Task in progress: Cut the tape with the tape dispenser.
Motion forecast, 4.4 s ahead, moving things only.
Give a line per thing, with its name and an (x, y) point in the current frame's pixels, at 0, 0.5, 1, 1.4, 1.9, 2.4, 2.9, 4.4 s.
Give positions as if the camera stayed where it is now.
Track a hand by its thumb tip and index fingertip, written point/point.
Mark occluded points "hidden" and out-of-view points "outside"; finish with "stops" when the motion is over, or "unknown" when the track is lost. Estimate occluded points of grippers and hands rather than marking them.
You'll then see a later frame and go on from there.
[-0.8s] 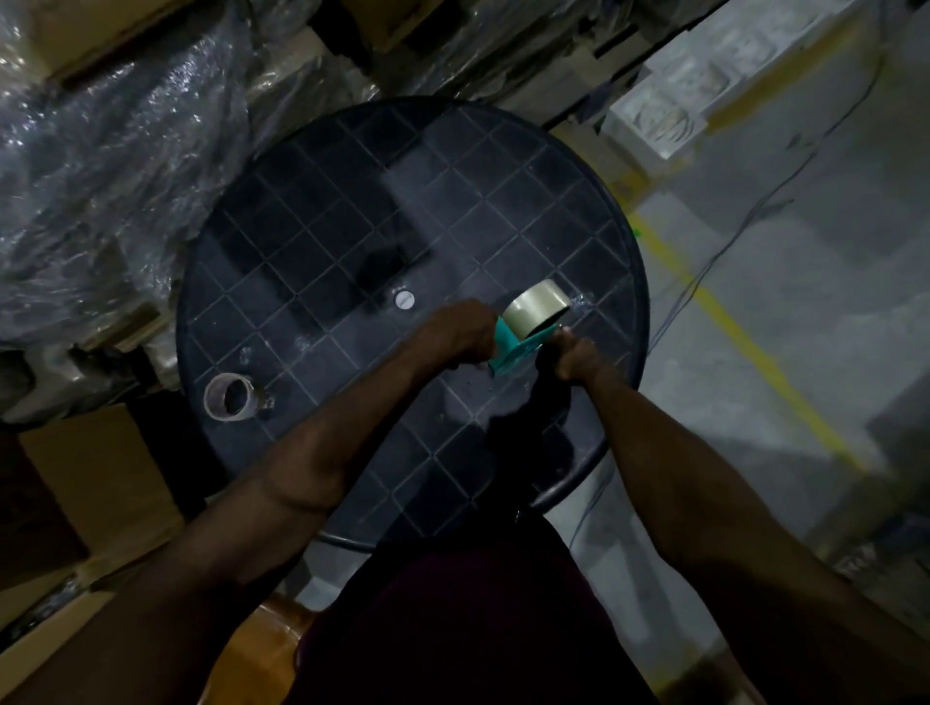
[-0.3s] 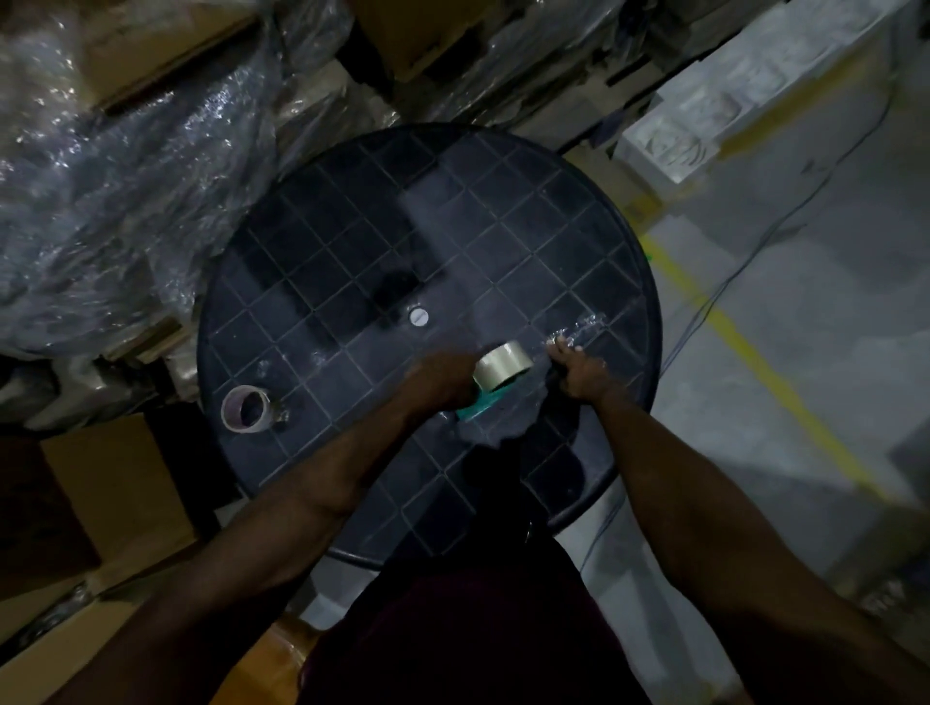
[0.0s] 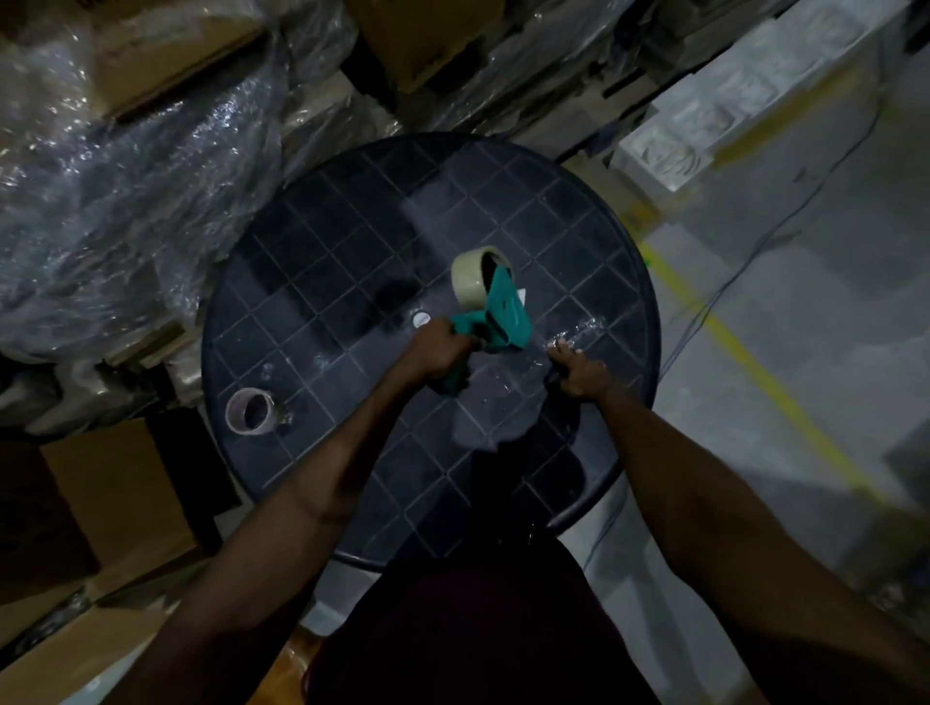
teal tape dispenser with tape roll: (487, 313) (413, 364) (401, 386) (403, 392) (400, 369) (390, 372) (387, 354) (394, 321)
left hand: (477, 343)/(475, 350) (429, 371)/(433, 373) (419, 422)/(425, 417) (416, 437)/(426, 444) (423, 413)/(415, 415) (409, 401)/(400, 411) (399, 388)/(402, 385) (409, 368)/(407, 363)
right hand: (553, 388)/(551, 347) (504, 436)/(496, 428) (419, 402)/(416, 412) (420, 411)/(417, 410) (401, 396)/(410, 385) (400, 387)/(391, 367) (406, 387)/(400, 363) (420, 372)/(419, 359)

